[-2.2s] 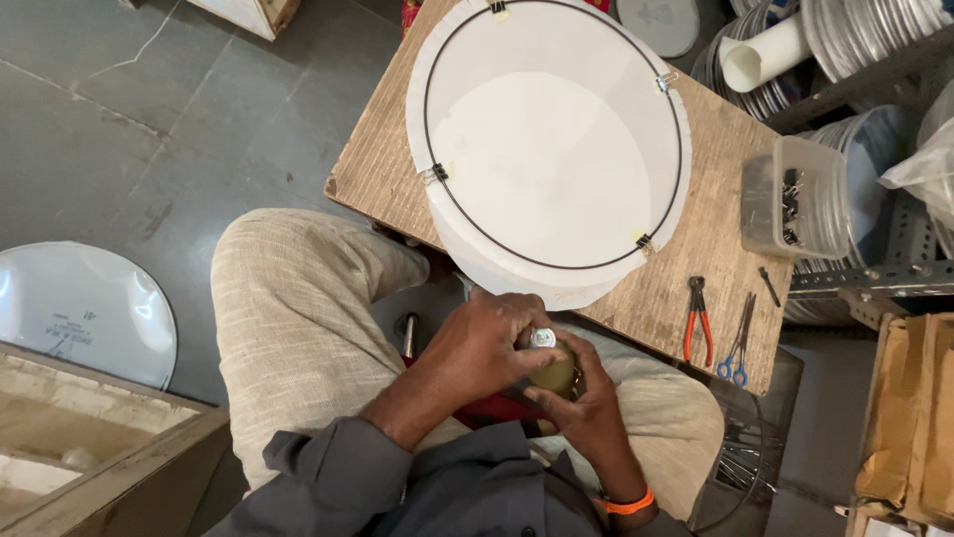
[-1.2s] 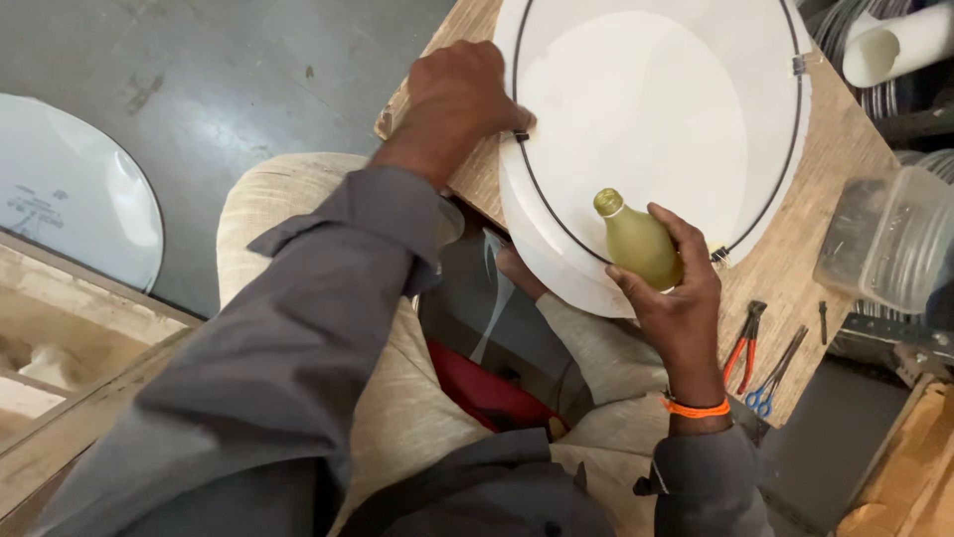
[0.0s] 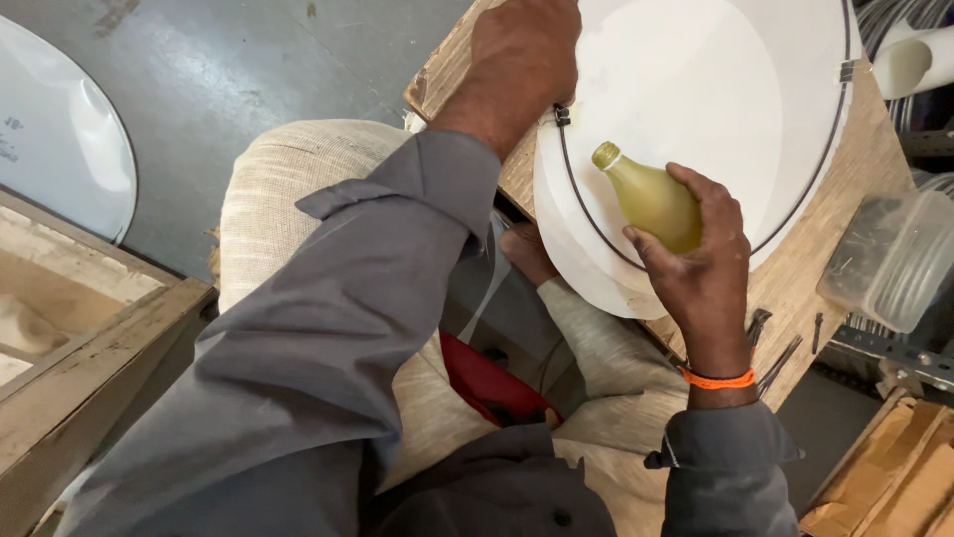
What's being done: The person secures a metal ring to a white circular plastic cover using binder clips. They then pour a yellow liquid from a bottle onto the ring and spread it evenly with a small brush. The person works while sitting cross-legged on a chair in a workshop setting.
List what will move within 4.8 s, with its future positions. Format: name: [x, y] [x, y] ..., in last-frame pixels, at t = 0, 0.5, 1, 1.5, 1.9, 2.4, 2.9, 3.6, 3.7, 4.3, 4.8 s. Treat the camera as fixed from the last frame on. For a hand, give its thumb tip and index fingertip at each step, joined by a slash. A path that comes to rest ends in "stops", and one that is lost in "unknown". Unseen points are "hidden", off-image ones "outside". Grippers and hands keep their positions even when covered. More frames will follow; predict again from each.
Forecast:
small bottle of yellow glue: [653, 201] [646, 197] [635, 192] [637, 194] [638, 192] [640, 192] stops
left hand: [559, 90]/[550, 43] [562, 63]/[554, 40] unknown
right hand: [624, 232]/[675, 172] [623, 233]/[665, 166] [623, 229]/[655, 163] [625, 230]/[658, 164] [625, 229]/[659, 163] [626, 229]/[660, 164] [626, 228]/[662, 164] [626, 230]/[663, 166] stops

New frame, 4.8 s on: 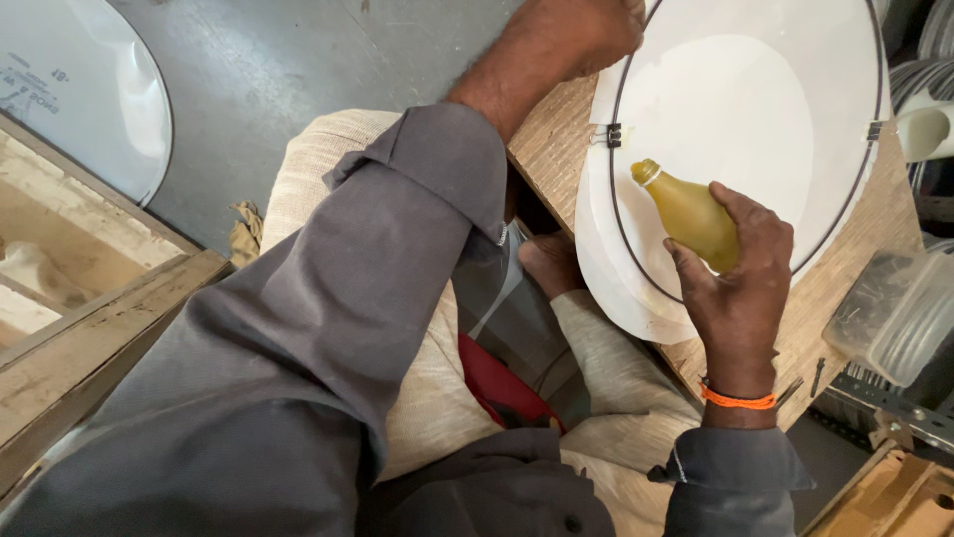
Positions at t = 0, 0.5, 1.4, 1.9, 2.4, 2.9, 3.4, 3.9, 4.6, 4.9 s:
small bottle of yellow glue: [690, 213] [687, 215] [701, 240] [722, 300] [735, 338] [727, 363] [707, 374] [741, 387] [764, 383] [764, 379]
left hand: [630, 21]/[623, 34] [622, 47]/[633, 47] [631, 61]/[625, 65] [617, 75]/[622, 64] [582, 48]/[563, 38] [577, 89]/[569, 72] [579, 98]/[573, 81] stops
right hand: [665, 247]/[714, 191] [662, 246]/[712, 191] [672, 269]/[730, 219] [691, 320]/[752, 283] [705, 355]/[764, 324] [699, 379]/[755, 352] [684, 391]/[737, 364] [711, 396]/[767, 379] [732, 390]/[788, 376] [734, 386]/[788, 374]

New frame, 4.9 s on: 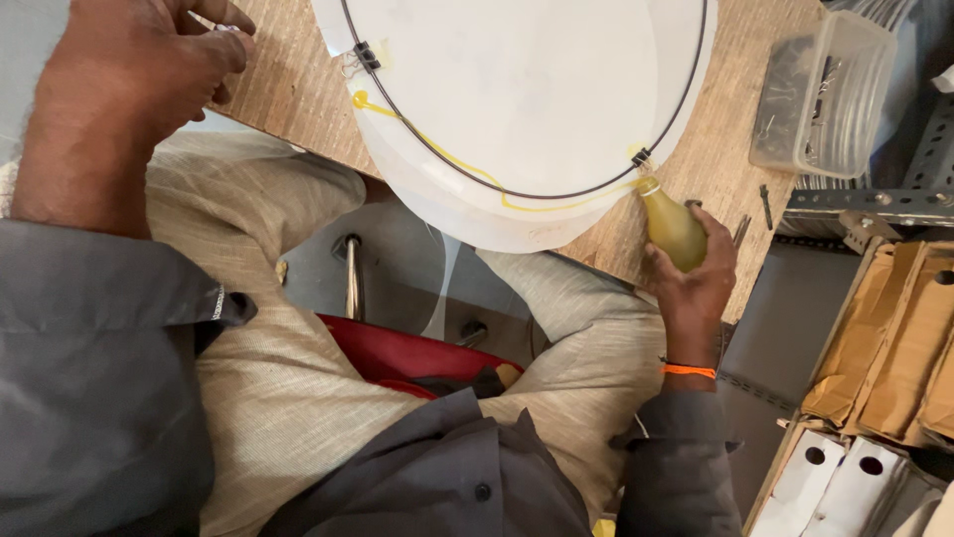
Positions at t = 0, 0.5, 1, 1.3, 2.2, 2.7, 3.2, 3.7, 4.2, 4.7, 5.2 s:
small bottle of yellow glue: [672, 227] [648, 237] [651, 219] [658, 211] [649, 216] [624, 225] [584, 235] [585, 212] [552, 263] [579, 294] [586, 301]
silver bottle cap: [225, 30] [227, 29] [225, 29] [218, 25] [210, 23] [203, 22] [205, 18] outside [522, 252] [580, 290] [633, 286]
left hand: [242, 40]/[233, 26] [240, 39]/[237, 29] [239, 40]/[237, 27] [234, 40]/[233, 26] [229, 38]/[226, 25] [226, 35]/[219, 22] [224, 31]/[219, 13] [230, 1]/outside [509, 246]/[529, 233] [573, 283]/[564, 271] [608, 299]/[606, 253]
right hand: [646, 247]/[693, 210] [629, 262]/[669, 220] [629, 243]/[671, 201] [638, 238]/[679, 194] [630, 242]/[671, 197] [607, 251]/[642, 204] [567, 261]/[601, 209] [557, 246]/[610, 185] [526, 304]/[583, 227] [541, 327]/[609, 268] [545, 313]/[604, 254]

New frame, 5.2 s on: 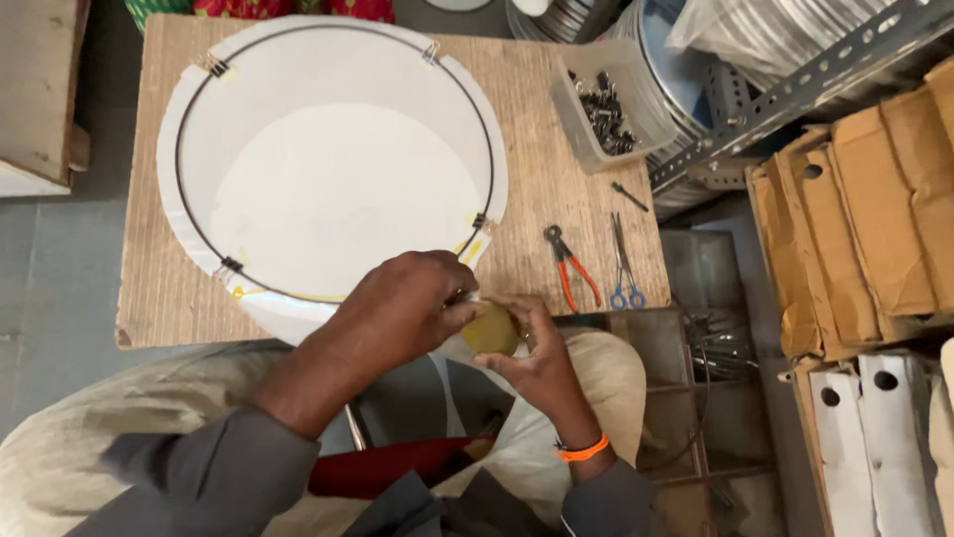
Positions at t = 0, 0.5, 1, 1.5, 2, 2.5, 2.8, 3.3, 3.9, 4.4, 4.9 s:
small bottle of yellow glue: [489, 328] [583, 227] [598, 204] stops
silver bottle cap: [471, 298] [601, 207] [628, 186] stops
small black brush: [629, 197] [629, 197] [561, 235] [488, 276] [410, 320] [182, 297] [192, 283] [219, 269] [222, 266] [240, 259] [222, 289]
left hand: [473, 315]/[463, 288] [155, 352]/[136, 323] [136, 341]/[119, 316] [162, 301]/[156, 286] [223, 257]/[207, 252] [233, 254]/[215, 250] stops
right hand: [478, 353]/[503, 293] [565, 242]/[600, 210] [682, 247]/[683, 231] [669, 254]/[681, 257] [441, 315]/[440, 306] [212, 283]/[202, 280] [217, 271]/[213, 267] [246, 258]/[237, 253] [246, 256]/[246, 251] [267, 244]/[260, 240] [259, 282]/[243, 280]

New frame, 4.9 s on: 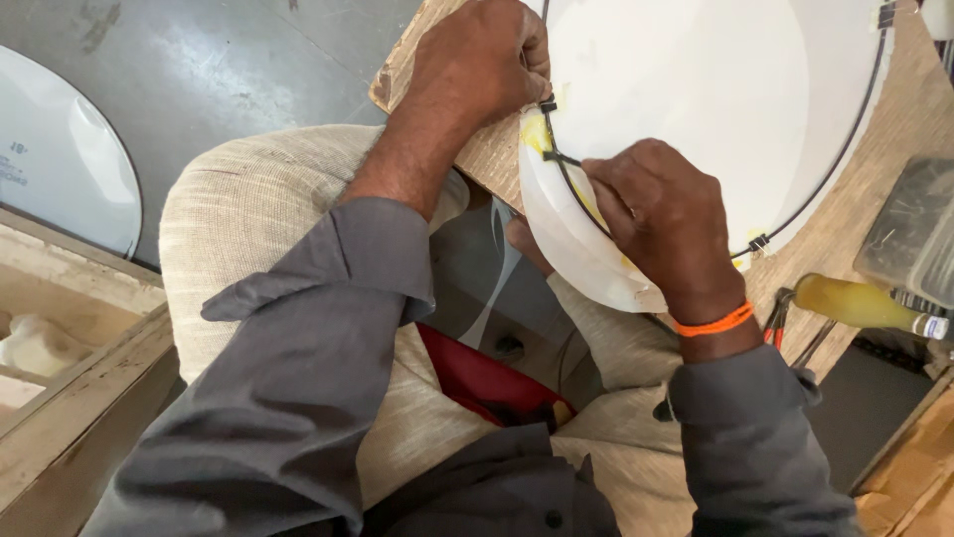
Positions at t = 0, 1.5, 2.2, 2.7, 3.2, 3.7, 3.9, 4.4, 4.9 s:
small black brush: [568, 160] [580, 162] [563, 124] [580, 143] [581, 192] [592, 202] [570, 143] [558, 132] [566, 191]
left hand: [544, 89]/[529, 73] [530, 94]/[522, 78] [534, 91]/[525, 75] [534, 89]/[523, 69] [538, 91]/[524, 74] [536, 88]/[522, 68] [533, 88]/[516, 56] [527, 95]/[511, 84] [530, 94]/[510, 84]
right hand: [594, 175]/[591, 165] [605, 164]/[600, 159] [600, 134]/[597, 126] [605, 155]/[607, 149] [607, 192]/[606, 185] [606, 208]/[605, 200] [597, 154]/[593, 140] [589, 133]/[580, 124] [598, 188]/[591, 181]

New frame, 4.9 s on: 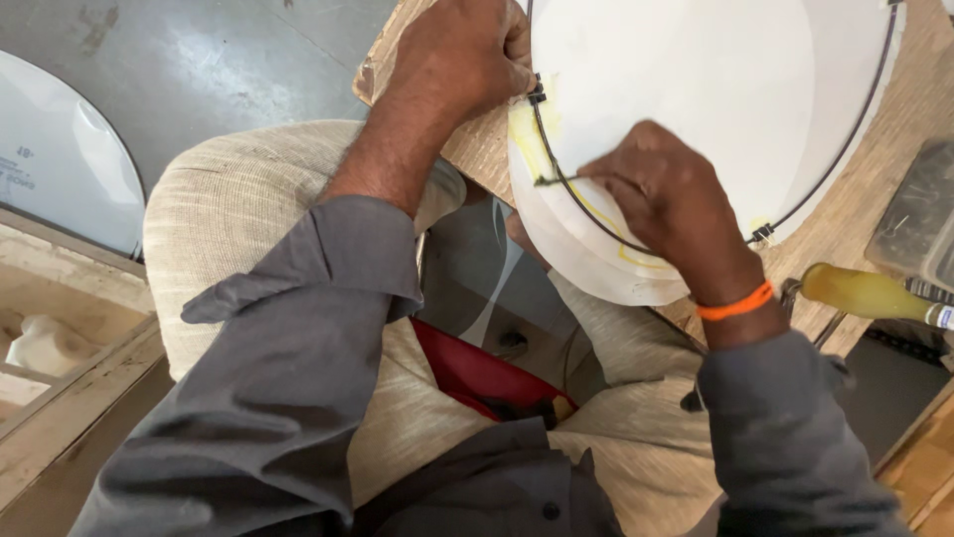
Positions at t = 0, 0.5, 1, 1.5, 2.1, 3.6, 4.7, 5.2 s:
small black brush: [562, 180] [562, 189] [564, 167] [573, 187] [585, 180] [544, 128] [592, 127] [614, 182]
right hand: [594, 176]/[587, 169] [591, 199]/[580, 188] [594, 182]/[596, 178] [614, 206]/[607, 196] [618, 195]/[615, 193] [567, 124]/[574, 122] [624, 152]/[623, 146] [638, 198]/[638, 190]

